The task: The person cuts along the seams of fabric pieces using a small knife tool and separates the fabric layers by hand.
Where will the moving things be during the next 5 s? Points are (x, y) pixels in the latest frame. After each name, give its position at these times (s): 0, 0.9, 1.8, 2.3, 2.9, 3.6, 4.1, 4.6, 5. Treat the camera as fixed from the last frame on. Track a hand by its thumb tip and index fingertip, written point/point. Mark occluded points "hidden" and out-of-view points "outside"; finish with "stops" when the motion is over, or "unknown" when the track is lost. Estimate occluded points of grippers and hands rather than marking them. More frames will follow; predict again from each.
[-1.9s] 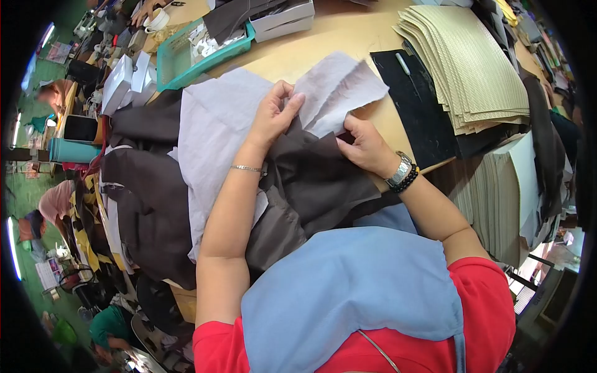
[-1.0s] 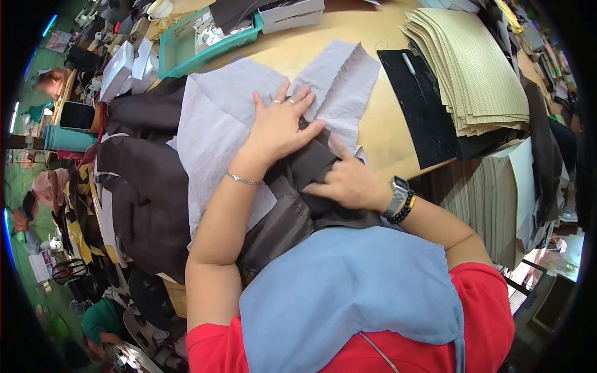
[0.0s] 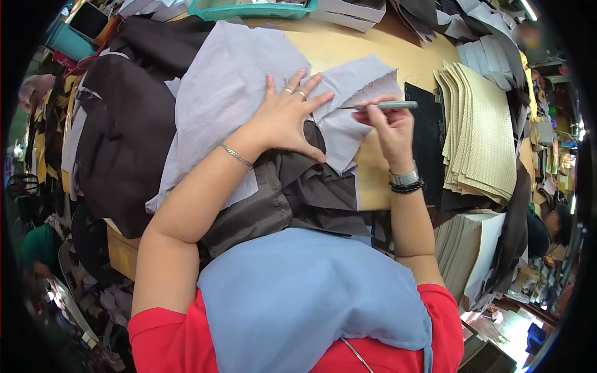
small knife with gray-green handle: (381, 105) (369, 108) (361, 104) (387, 110) (363, 111) (354, 106) (363, 109) (355, 111) (355, 111)
right hand: (369, 106)/(370, 101) (354, 108)/(359, 102) (349, 104)/(352, 104) (380, 109)/(382, 106) (350, 110)/(355, 108) (345, 107)/(346, 107) (351, 107)/(355, 106) (343, 111)/(347, 110) (345, 111)/(347, 110)

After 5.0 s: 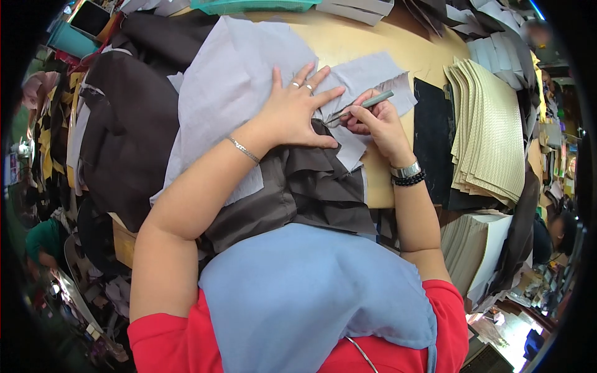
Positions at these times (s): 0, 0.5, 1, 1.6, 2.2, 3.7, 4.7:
small knife with gray-green handle: (363, 106) (388, 111) (381, 114) (367, 113) (373, 112) (395, 97) (424, 64)
left hand: (329, 146)/(340, 89) (338, 147)/(345, 91) (340, 145)/(344, 87) (339, 144)/(345, 87) (339, 145)/(345, 86) (339, 148)/(345, 86) (341, 150)/(342, 85)
right hand: (352, 106)/(354, 105) (372, 110)/(378, 105) (361, 117)/(363, 110) (351, 119)/(354, 112) (361, 110)/(364, 106) (379, 98)/(382, 94) (413, 65)/(418, 64)

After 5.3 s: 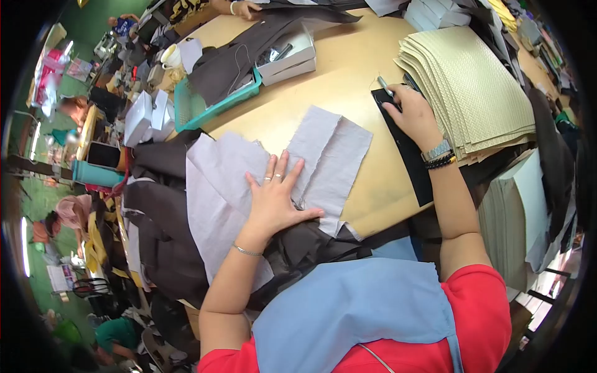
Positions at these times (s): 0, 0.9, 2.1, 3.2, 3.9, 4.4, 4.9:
lavender and dark brown sewn fabric piece: (278, 216) (276, 197) stops
left hand: (321, 211)/(298, 163) (314, 138)/(322, 126) (314, 137)/(321, 127) (314, 136)/(322, 128) stops
right hand: (387, 105)/(388, 96) (335, 133)/(338, 124) (336, 132)/(334, 126) (337, 132)/(330, 127) (341, 129)/(334, 126) (340, 131)/(328, 127) (342, 128)/(335, 126)

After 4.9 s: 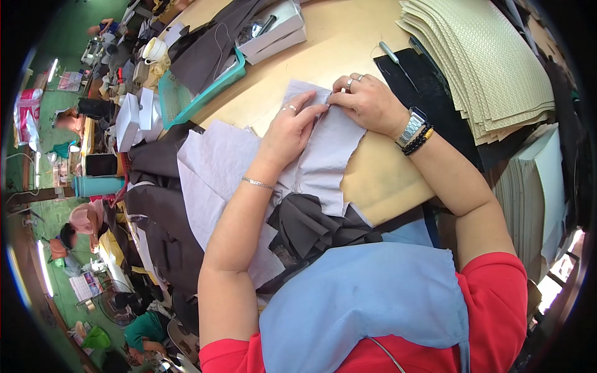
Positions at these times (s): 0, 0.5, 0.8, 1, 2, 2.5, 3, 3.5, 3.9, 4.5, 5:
left hand: (313, 119)/(324, 108) (315, 118)/(325, 106) (314, 119)/(325, 105) (314, 121)/(325, 109) (304, 140)/(314, 134) (304, 138)/(313, 128) (304, 136)/(307, 118) (304, 137)/(308, 118) (304, 137)/(305, 122) (307, 139)/(300, 142) (308, 148)/(300, 148)
right hand: (343, 104)/(334, 102) (345, 98)/(334, 88) (343, 107)/(330, 101) (343, 107)/(333, 102) (342, 111)/(326, 106) (342, 106)/(328, 100) (337, 129)/(321, 126) (335, 142)/(316, 142) (336, 139)/(319, 132) (338, 136)/(323, 133) (319, 128)/(313, 125)

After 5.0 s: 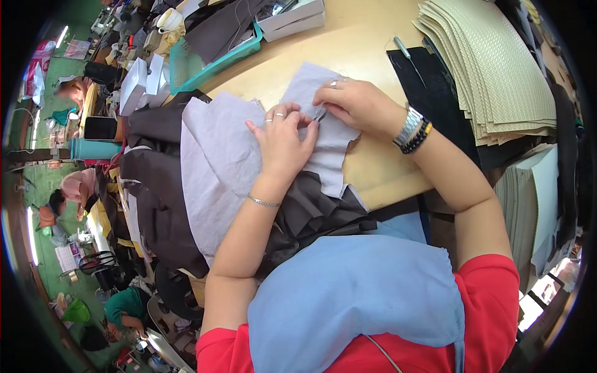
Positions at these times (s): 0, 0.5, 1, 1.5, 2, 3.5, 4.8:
lavender and dark brown sewn fabric piece: (279, 167) (277, 169) (278, 169) (275, 168) (272, 170) (269, 182) (272, 183)
left hand: (314, 127)/(306, 126) (318, 134)/(305, 133) (315, 119)/(305, 120) (297, 129)/(294, 115) (298, 132)/(301, 127) (291, 179)/(286, 168) (291, 180)/(292, 175)
right hand: (328, 107)/(322, 103) (319, 114)/(314, 111) (333, 124)/(326, 116) (333, 124)/(323, 116) (332, 135)/(312, 129) (325, 163)/(301, 153) (324, 166)/(299, 155)

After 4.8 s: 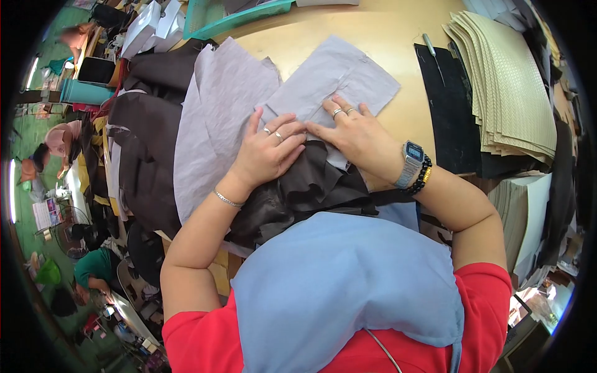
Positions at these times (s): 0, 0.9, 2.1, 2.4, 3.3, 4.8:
right hand: (336, 138)/(312, 121) (343, 121)/(323, 108) (366, 84)/(354, 67) (365, 80)/(352, 66) (336, 124)/(336, 106) (366, 76)/(359, 58)

